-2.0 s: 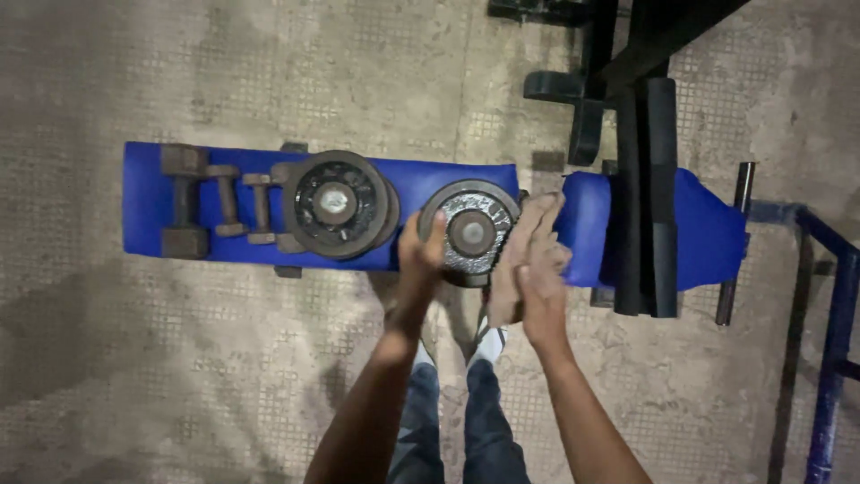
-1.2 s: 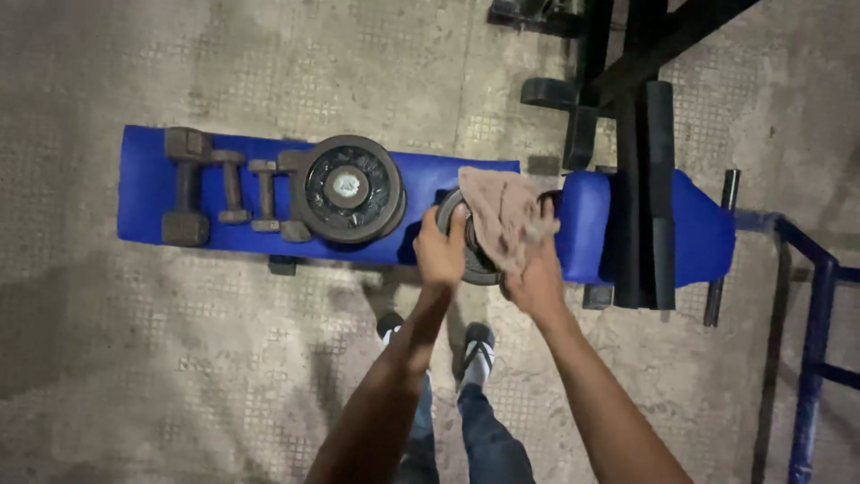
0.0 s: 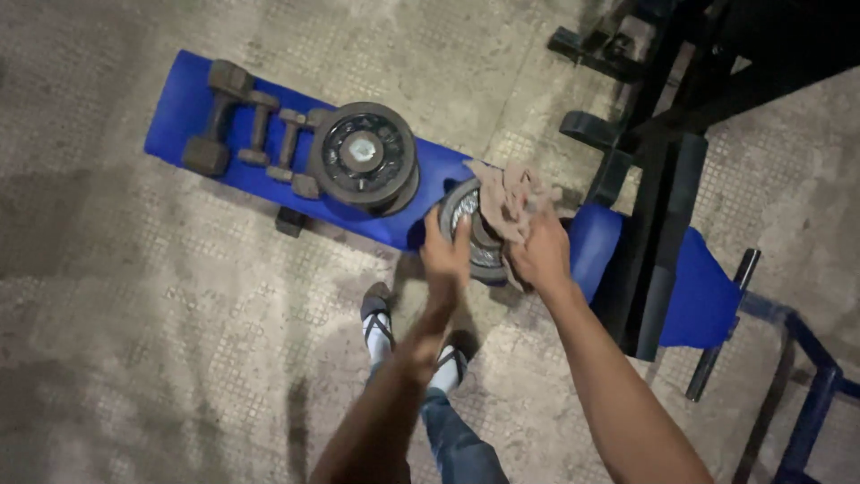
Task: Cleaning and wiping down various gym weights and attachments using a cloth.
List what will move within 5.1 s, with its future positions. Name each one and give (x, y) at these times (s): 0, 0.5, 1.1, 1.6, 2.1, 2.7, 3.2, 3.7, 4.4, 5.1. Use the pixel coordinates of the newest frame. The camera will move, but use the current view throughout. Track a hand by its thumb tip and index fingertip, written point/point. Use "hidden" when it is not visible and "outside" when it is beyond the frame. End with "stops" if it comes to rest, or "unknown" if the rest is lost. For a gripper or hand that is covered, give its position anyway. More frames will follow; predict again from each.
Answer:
pinkish-beige cloth: (512, 202) (465, 200) (453, 291) (494, 270) (498, 275) (331, 321) (106, 312) outside outside outside
round-plate dumbbell with dark hub: (484, 233) (482, 239) (488, 259) (474, 262) (466, 257) (355, 277) (207, 260) (68, 265) outside outside
left hand: (464, 218)/(440, 203) (460, 217)/(450, 187) (463, 247)/(465, 232) (449, 255)/(446, 237) (440, 269)/(424, 266) (258, 375)/(273, 366) (11, 411)/(47, 394) outside outside outside
right hand: (516, 236)/(522, 210) (465, 220)/(477, 190) (458, 345)/(459, 305) (509, 278)/(503, 268) (507, 270)/(501, 273) (332, 300)/(337, 306) (94, 291)/(106, 304) outside outside outside

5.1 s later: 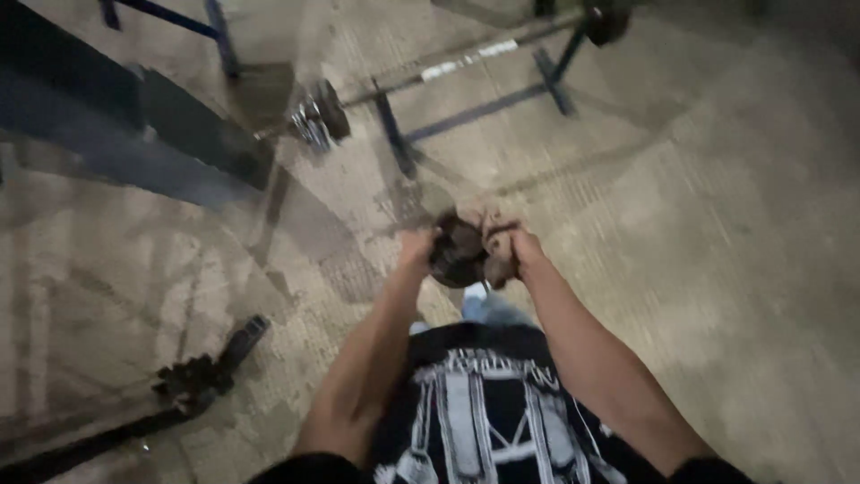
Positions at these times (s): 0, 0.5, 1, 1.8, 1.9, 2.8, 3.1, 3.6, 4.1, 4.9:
pinkish-beige cloth: (494, 242) (481, 178) (479, 117) (471, 66) (470, 69) (479, 70) (502, 82) (600, 260) outside outside
round-plate dumbbell with dark hub: (460, 249) (457, 187) (455, 120) (449, 75) (448, 79) (439, 173) stops
left hand: (440, 228)/(435, 226) (437, 177)/(439, 184) (437, 112)/(432, 127) (427, 77)/(425, 88) (427, 82)/(423, 93) (448, 76)/(449, 81) (498, 72)/(499, 75) (600, 245)/(609, 242) outside outside
right hand: (502, 228)/(497, 224) (489, 176)/(485, 174) (489, 108)/(488, 112) (481, 61)/(478, 63) (482, 62)/(480, 69) (482, 50)/(473, 62) (512, 74)/(497, 79) (621, 258)/(613, 245) outside outside

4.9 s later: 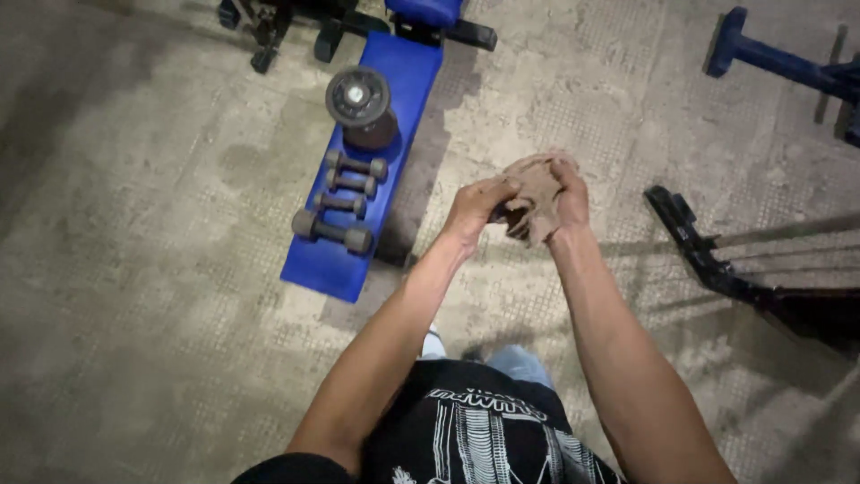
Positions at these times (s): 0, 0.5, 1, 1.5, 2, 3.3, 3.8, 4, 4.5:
pinkish-beige cloth: (535, 196) (493, 88) (428, 48) (387, 12) outside outside outside (381, 4) (391, 2)
round-plate dumbbell with shiny hub: (361, 105) (361, 105) (361, 105) (416, 83) (396, 65) (403, 49) (409, 52) (401, 58) (401, 58)
left hand: (514, 185)/(516, 192) (472, 53)/(462, 57) (388, 44)/(376, 53) (371, 39)/(367, 52) (335, 15)/(342, 24) (347, 4)/(349, 25) (354, 2)/(348, 30) (355, 16)/(353, 43) (348, 13)/(348, 35)
right hand: (555, 160)/(537, 157) (494, 54)/(476, 63) (412, 32)/(405, 37) (396, 14)/(383, 2) outside outside outside (378, 4)/(383, 4) (382, 4)/(391, 4)

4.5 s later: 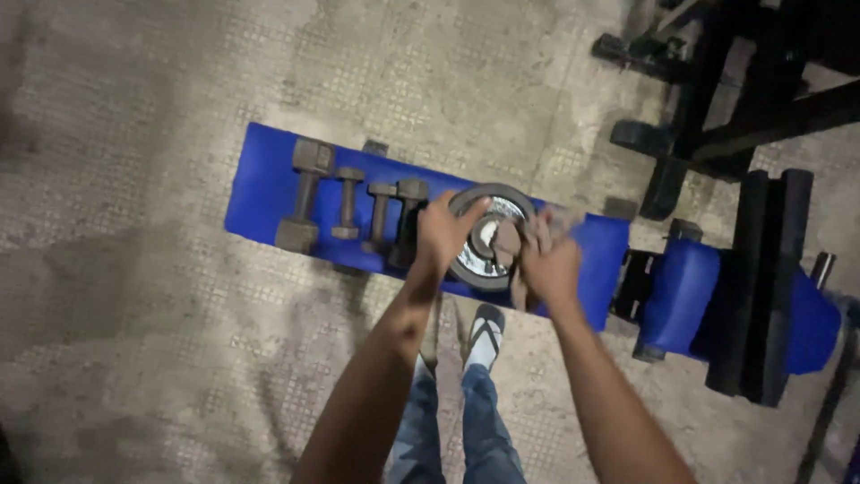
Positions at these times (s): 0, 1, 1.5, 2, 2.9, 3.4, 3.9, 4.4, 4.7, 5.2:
pinkish-beige cloth: (532, 245) (529, 273) (508, 240) (512, 203) (616, 304) (603, 307) (606, 291) (588, 298) (549, 276) (559, 281)
round-plate dumbbell with shiny hub: (489, 238) (493, 234) (478, 245) (490, 242) (539, 280) (539, 283) (535, 281) (524, 270) (500, 223) (498, 267)
left hand: (487, 202)/(465, 197) (499, 196)/(475, 178) (468, 215)/(434, 195) (471, 221)/(459, 194) (589, 323)/(573, 285) (583, 312)/(580, 288) (490, 274)/(489, 242) (514, 257)/(512, 222) (496, 261)/(523, 218) (487, 284)/(446, 251)
right hand: (526, 234)/(534, 241) (519, 264)/(520, 259) (511, 224)/(520, 214) (502, 186)/(513, 182) (615, 289)/(615, 278) (605, 287)/(593, 280) (570, 283)/(575, 274) (556, 286)/(560, 273) (532, 264)/(530, 255) (593, 267)/(557, 249)

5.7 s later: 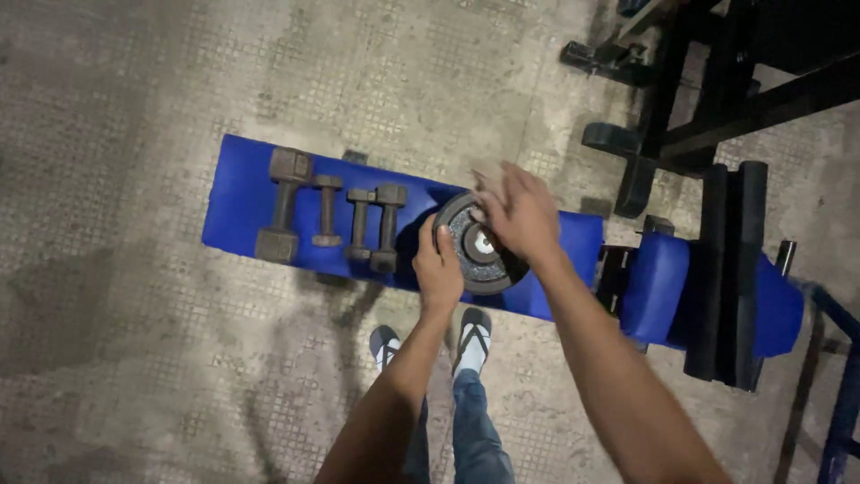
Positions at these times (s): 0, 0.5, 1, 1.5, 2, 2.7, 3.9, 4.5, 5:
pinkish-beige cloth: (489, 188) (481, 245) (442, 179) (469, 238) (470, 279) (532, 252) (4, 370) outside outside
round-plate dumbbell with shiny hub: (481, 243) (482, 238) (466, 226) (471, 247) (486, 247) (497, 297) outside outside outside
left hand: (443, 226)/(437, 213) (443, 223)/(439, 213) (433, 238)/(431, 231) (428, 210)/(439, 228) (451, 278)/(432, 235) (469, 273)/(466, 261) outside outside outside
right hand: (488, 191)/(512, 159) (491, 281)/(486, 241) (456, 186)/(458, 150) (492, 259)/(474, 227) (494, 294)/(481, 267) (535, 242)/(522, 255) outside outside outside

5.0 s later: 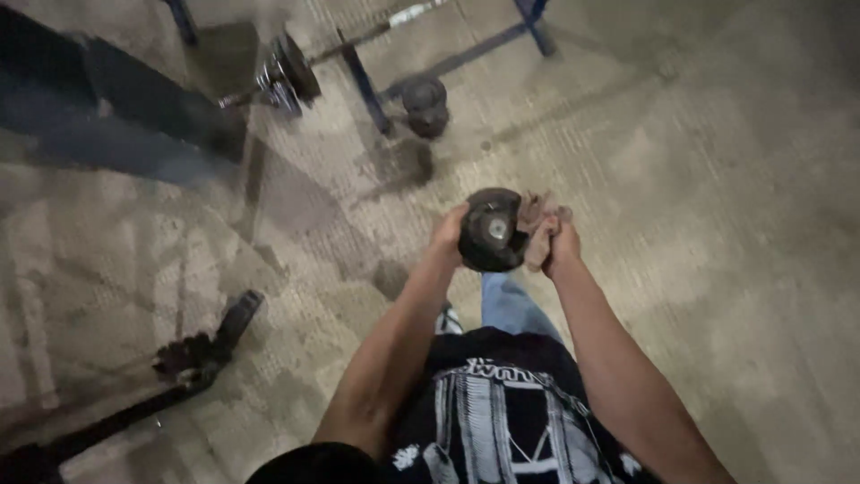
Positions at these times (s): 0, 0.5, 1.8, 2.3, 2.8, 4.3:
pinkish-beige cloth: (540, 229) (523, 168) (566, 17) (568, 22) (579, 64) outside
round-plate dumbbell with shiny hub: (493, 230) (484, 81) outside outside outside hidden
left hand: (463, 201)/(482, 204) (457, 143)/(467, 154) (494, 29)/(484, 29) (482, 39)/(480, 45) (571, 41)/(573, 46) outside
right hand: (562, 208)/(540, 211) (537, 156)/(529, 160) (579, 0)/(564, 13) (583, 7)/(568, 22) (598, 59)/(576, 55) outside

